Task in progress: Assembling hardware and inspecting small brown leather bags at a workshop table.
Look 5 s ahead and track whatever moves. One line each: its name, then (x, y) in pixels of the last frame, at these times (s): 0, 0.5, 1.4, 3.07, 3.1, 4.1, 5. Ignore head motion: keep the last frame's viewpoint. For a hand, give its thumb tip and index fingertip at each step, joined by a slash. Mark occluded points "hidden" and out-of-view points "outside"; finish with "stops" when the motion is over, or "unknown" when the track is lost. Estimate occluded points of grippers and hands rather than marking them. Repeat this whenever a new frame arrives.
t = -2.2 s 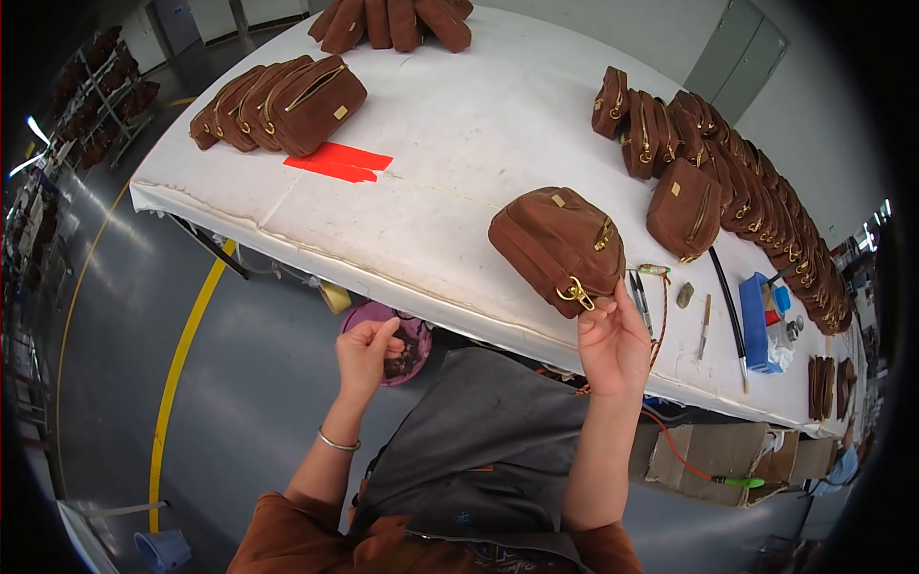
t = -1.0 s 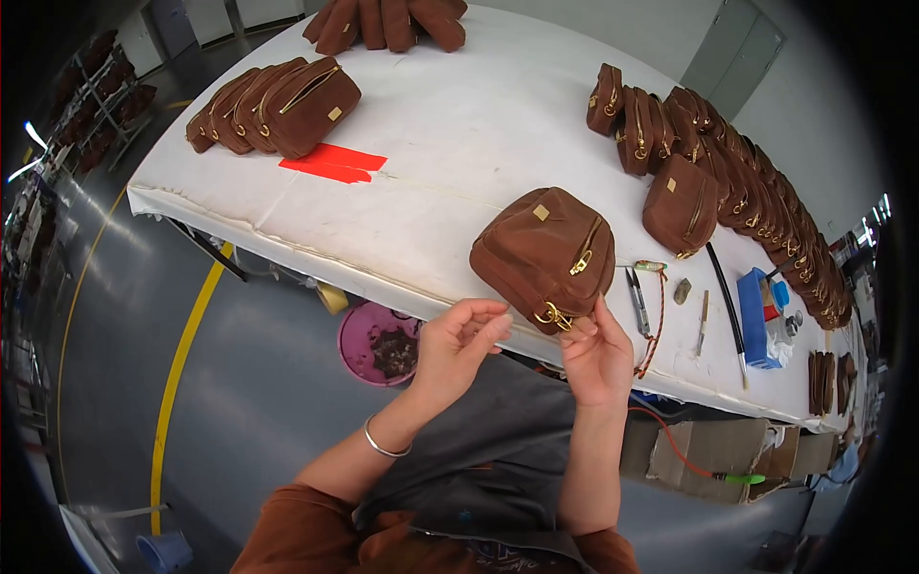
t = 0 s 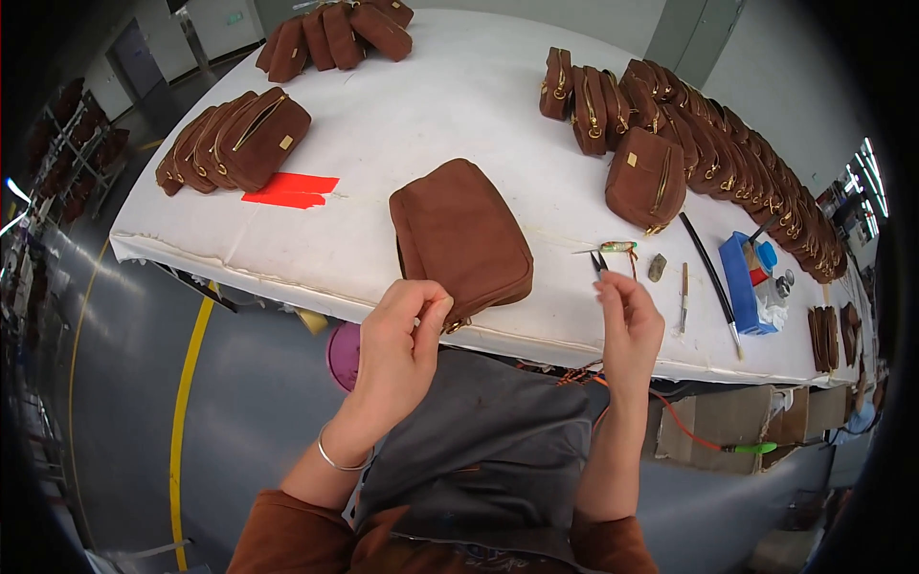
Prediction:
small brown leather zip bag: (462, 238) (445, 255) (442, 253) (446, 259) stops
metal thread snips: (603, 277) (608, 283) (460, 347) (487, 351) (492, 347) (522, 326) (566, 307)
left hand: (442, 302)/(439, 301) (416, 320)/(419, 320) (411, 301)/(410, 304) (324, 315)/(319, 321) (308, 320)/(300, 323) (361, 363)/(358, 361) (389, 243)/(422, 242)
right hand: (603, 291)/(599, 278) (612, 292)/(614, 270) (463, 356)/(464, 324) (476, 357)/(480, 326) (478, 358)/(484, 326) (511, 331)/(522, 301) (545, 289)/(520, 278)

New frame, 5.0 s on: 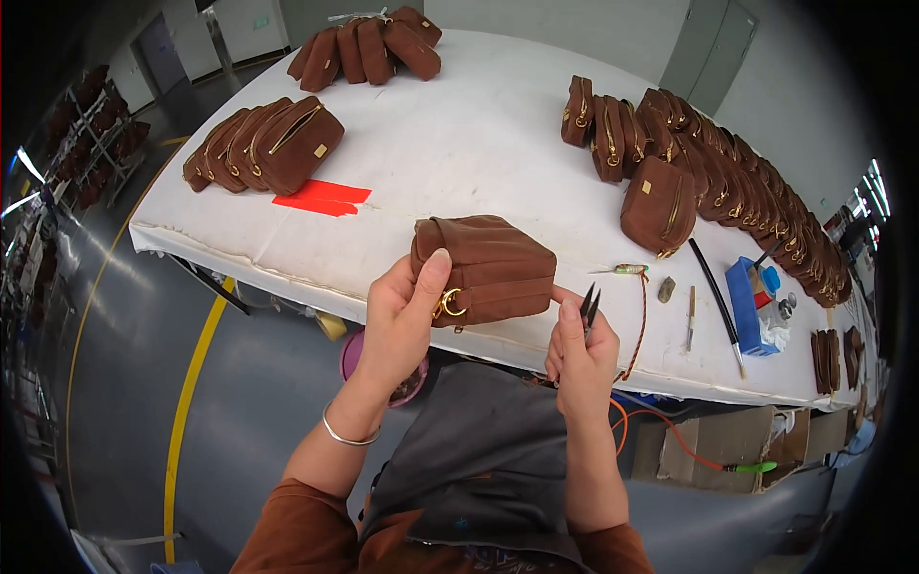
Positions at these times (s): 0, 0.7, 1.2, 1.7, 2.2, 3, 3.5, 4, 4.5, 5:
small brown leather zip bag: (485, 268) (516, 283) (521, 290) (515, 288) (510, 293) (545, 249) (549, 262) (549, 282) stops
metal thread snips: (586, 319) (619, 311) (609, 311) (602, 319) (592, 314) (666, 315) (563, 358) (595, 369) (593, 388) (556, 390)
left hand: (436, 250)/(462, 253) (468, 258)/(499, 270) (479, 276)/(505, 286) (494, 300)/(505, 289) (468, 233)/(492, 240) (504, 225)/(526, 234) (525, 245)/(540, 266) (530, 280)/(539, 291) (543, 316)/(547, 319) (542, 339)/(547, 329)
right hand: (569, 301)/(545, 291) (599, 292)/(592, 291) (603, 295)/(584, 284) (591, 304)/(578, 291) (564, 306)/(568, 287) (632, 286)/(648, 263) (511, 330)/(537, 312) (545, 354)/(560, 354) (546, 379)/(561, 355) (522, 373)/(524, 367)

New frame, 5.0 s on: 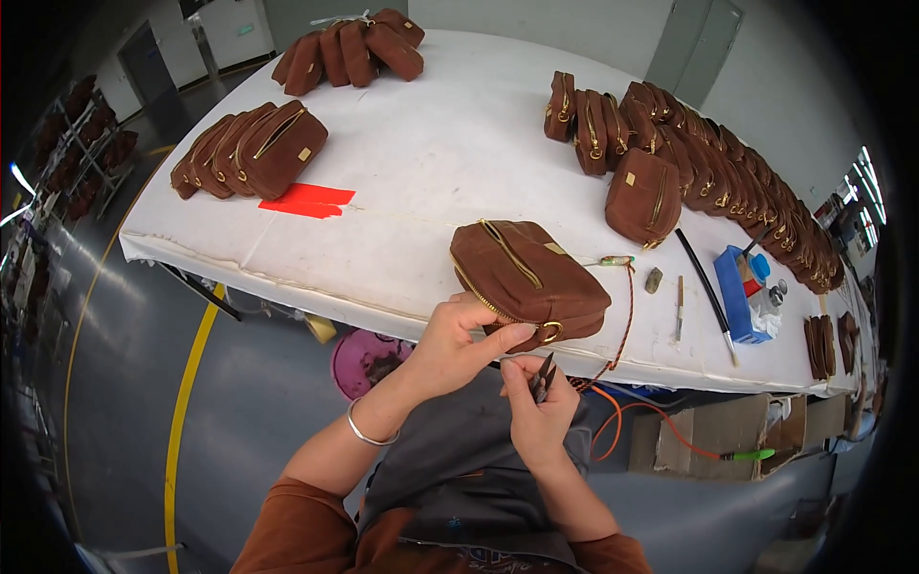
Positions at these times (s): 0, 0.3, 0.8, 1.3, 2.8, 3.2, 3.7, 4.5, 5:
small brown leather zip bag: (530, 281) (521, 280) (518, 270) (484, 261) (467, 274) (455, 276) stops
metal thread snips: (541, 383) (531, 404) (538, 375) (512, 401) (575, 333) (606, 339) (546, 343) (559, 335) (574, 341)
left hand: (523, 332)/(529, 322) (516, 336)/(519, 326) (513, 327)/(520, 321) (467, 316)/(470, 311) (496, 342)/(509, 313) (449, 346)/(463, 294) (451, 344)/(465, 293) (451, 352)/(462, 295) (454, 360)/(464, 301)
right hand: (506, 367)/(508, 361) (503, 372)/(511, 365) (508, 349)/(517, 350) (477, 394)/(482, 392) (558, 301)/(549, 293) (580, 316)/(576, 328) (514, 327)/(532, 319) (537, 330)/(530, 339) (548, 336)/(541, 341)

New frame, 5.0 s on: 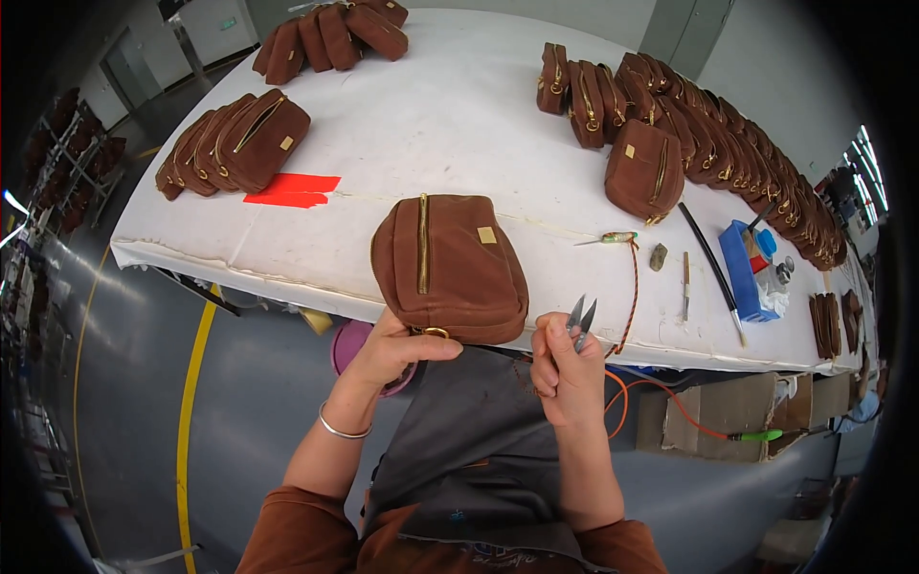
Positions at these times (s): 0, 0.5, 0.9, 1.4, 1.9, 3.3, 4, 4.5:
small brown leather zip bag: (449, 268) (449, 270) (455, 272) (459, 278) (457, 273) (467, 267) (468, 286) (434, 341)
metal thread snips: (577, 327) (578, 329) (551, 342) (576, 344) (565, 355) (694, 303) (566, 343) (544, 362)
left hand: (450, 352)/(458, 288) (450, 360)/(462, 299) (455, 365)/(466, 304) (455, 375)/(467, 299) (455, 363)/(462, 285) (473, 319)/(475, 276) (452, 398)/(476, 333) (391, 321)/(420, 298)
right hand: (549, 322)/(542, 328) (551, 327)/(551, 338) (515, 339)/(521, 344) (547, 337)/(543, 341) (532, 343)/(533, 348) (671, 291)/(660, 303) (555, 328)/(531, 315) (530, 348)/(514, 323)

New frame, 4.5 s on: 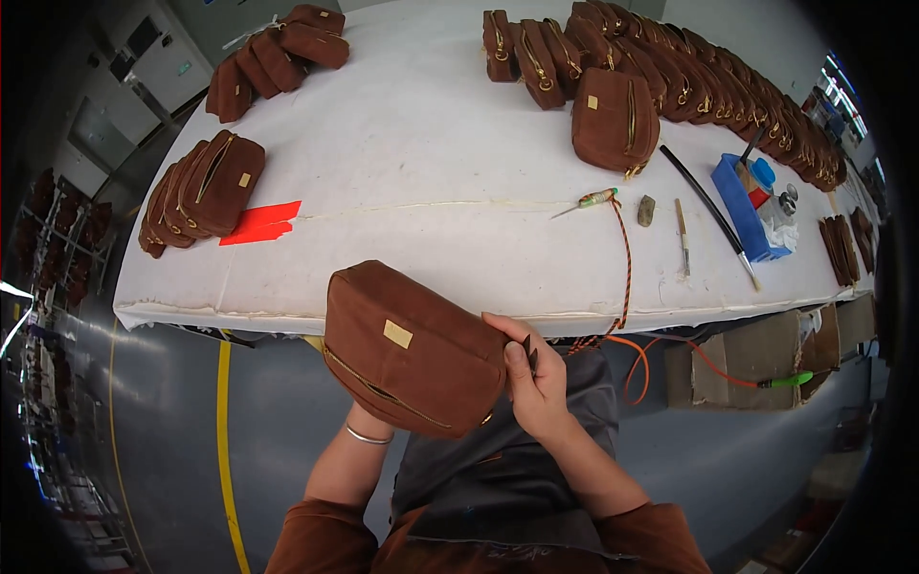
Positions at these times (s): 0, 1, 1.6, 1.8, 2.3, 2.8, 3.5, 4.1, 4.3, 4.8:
small brown leather zip bag: (415, 349) (449, 271) (472, 258) (462, 263) (467, 265) (463, 263) (446, 268) (461, 271) (472, 270) (473, 265)
metal thread snips: (528, 354) (559, 303) (583, 292) (577, 301) (577, 311) (572, 314) (573, 313) (540, 304) (548, 294) (540, 285)
left hand: (374, 334)/(399, 305) (414, 238)/(441, 217) (467, 307)/(477, 273) (438, 303)/(459, 277) (428, 306)/(449, 291) (430, 294)/(440, 264) (451, 313)/(468, 303) (494, 330)/(484, 333) (476, 317)/(467, 338) (476, 333)/(479, 330)
right hand: (509, 342)/(489, 317) (546, 283)/(525, 258) (556, 261)/(548, 264) (549, 267)/(543, 268) (548, 283)/(546, 284) (542, 284)/(537, 288) (534, 293)/(527, 283) (499, 307)/(513, 328) (508, 292)/(523, 316) (498, 276)/(513, 305)

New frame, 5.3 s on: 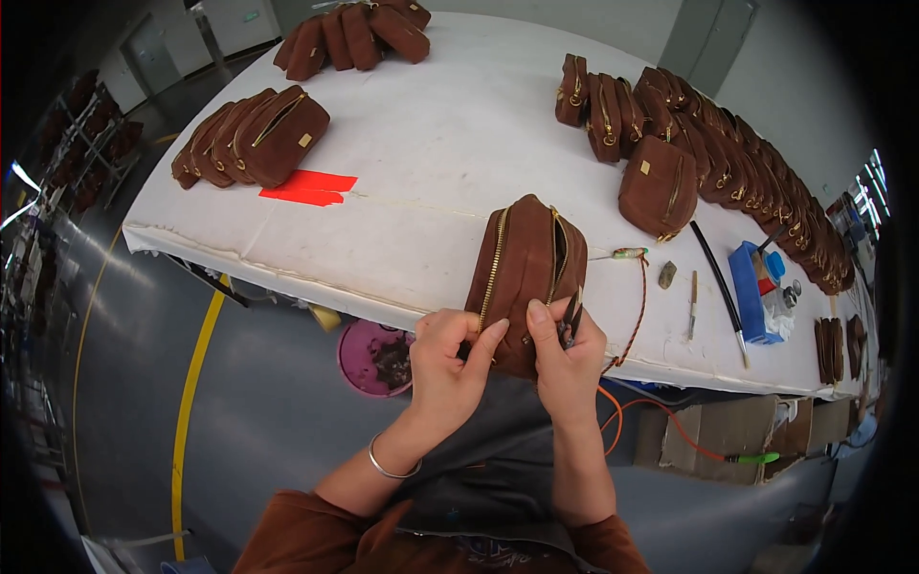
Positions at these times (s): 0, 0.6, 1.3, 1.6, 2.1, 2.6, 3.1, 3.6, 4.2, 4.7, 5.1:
small brown leather zip bag: (527, 283) (538, 281) (536, 283) (531, 277) (535, 272) (540, 275) (536, 276) (536, 273) (535, 268) (528, 266) (528, 263)
metal thread snips: (569, 321) (576, 315) (570, 298) (562, 288) (590, 332) (572, 342) (579, 330) (621, 380) (586, 429) (598, 380) (546, 410)
left hand: (497, 325)/(481, 338) (501, 316)/(511, 330) (504, 323)/(522, 313) (510, 330)/(519, 304) (517, 305)/(525, 283) (524, 309)/(537, 295) (523, 310)/(537, 293) (518, 295)/(531, 280) (493, 246)/(520, 260) (472, 237)/(502, 256) (470, 233)/(504, 251)
right hand: (534, 305)/(536, 332) (542, 298)/(542, 322) (538, 286)/(540, 314) (528, 274)/(529, 301) (584, 331)/(582, 304) (555, 350)/(566, 306) (556, 342)/(548, 315) (607, 376)/(635, 319) (545, 416)/(541, 389) (558, 362)/(566, 357) (515, 405)/(521, 400)

